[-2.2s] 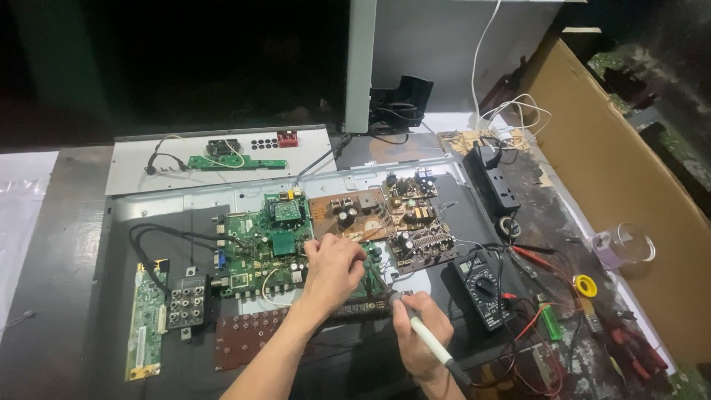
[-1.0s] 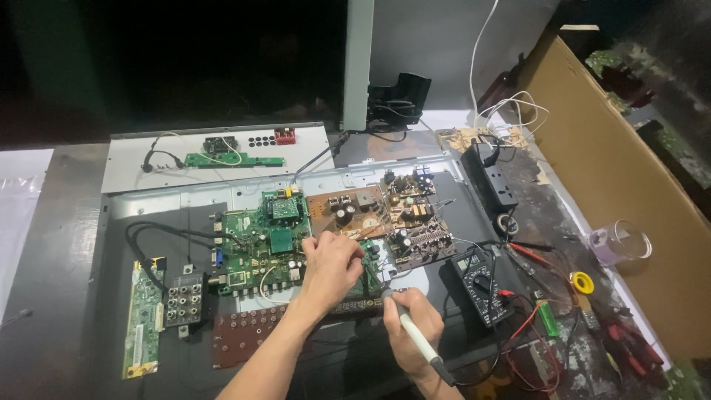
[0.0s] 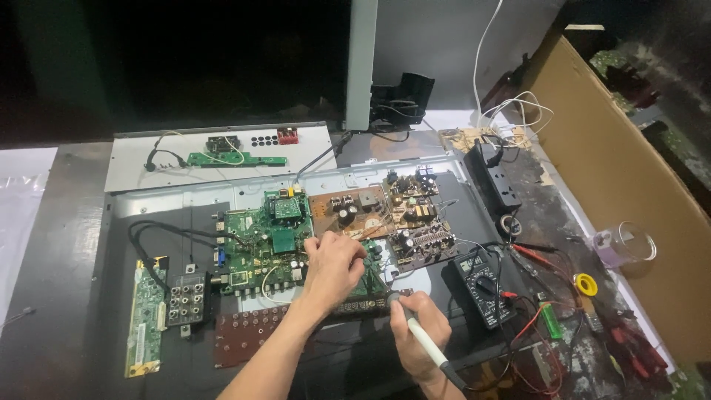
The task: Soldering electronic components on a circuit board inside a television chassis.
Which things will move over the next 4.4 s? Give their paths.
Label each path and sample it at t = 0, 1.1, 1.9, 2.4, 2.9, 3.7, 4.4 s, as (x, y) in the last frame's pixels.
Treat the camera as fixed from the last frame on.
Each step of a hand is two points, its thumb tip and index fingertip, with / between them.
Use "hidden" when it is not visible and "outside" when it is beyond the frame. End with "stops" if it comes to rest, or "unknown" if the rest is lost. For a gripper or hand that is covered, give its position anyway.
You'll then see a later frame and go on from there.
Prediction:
white-handled soldering iron: (419, 330) (420, 331) (420, 329) (420, 321) (460, 248) (448, 248) (443, 256)
right hand: (397, 302)/(399, 307) (398, 301)/(400, 306) (398, 301)/(401, 305) (393, 294)/(399, 297) (436, 231)/(431, 248) (422, 236)/(417, 253) (412, 242)/(409, 258)

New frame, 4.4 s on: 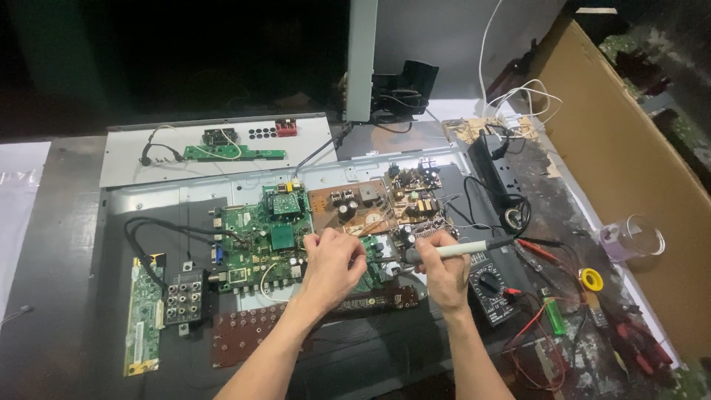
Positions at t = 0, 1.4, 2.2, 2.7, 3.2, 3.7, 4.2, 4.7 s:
white-handled soldering iron: (447, 252) (431, 289) (437, 297) (432, 300) (435, 308) stops
right hand: (415, 238)/(411, 254) (398, 273)/(404, 279) (403, 278)/(407, 282) (397, 280)/(401, 282) (403, 285)/(406, 288) stops

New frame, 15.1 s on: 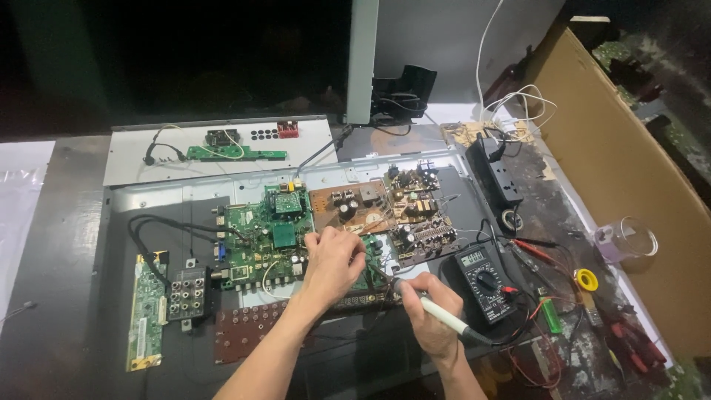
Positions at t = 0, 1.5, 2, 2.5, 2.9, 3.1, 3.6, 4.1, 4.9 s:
white-handled soldering iron: (434, 310) (435, 310) (436, 311) (431, 311) (432, 311) (432, 311) (432, 311) (428, 313) (419, 321)

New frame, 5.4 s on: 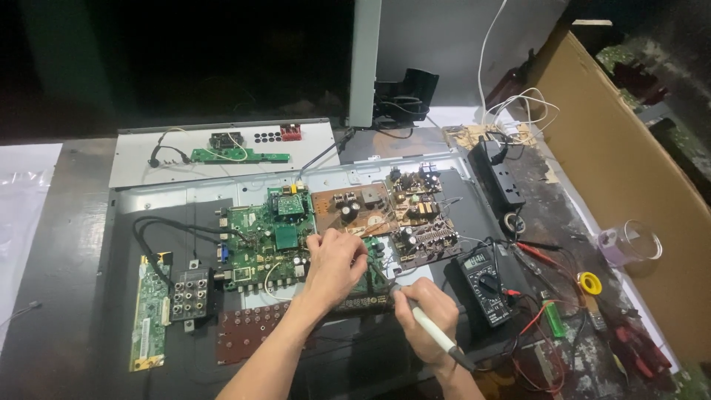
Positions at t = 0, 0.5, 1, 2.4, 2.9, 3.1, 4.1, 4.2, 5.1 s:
white-handled soldering iron: (425, 322) (424, 319) (425, 319) (409, 329) (419, 325) (421, 324) (421, 325) (422, 323) (428, 319)
right hand: (396, 291)/(399, 300) (396, 291)/(398, 298) (397, 290)/(400, 299) (383, 298)/(388, 304) (391, 295)/(393, 303) (394, 293)/(397, 303) (393, 294)/(397, 303) (395, 292)/(397, 303) (400, 291)/(404, 301)

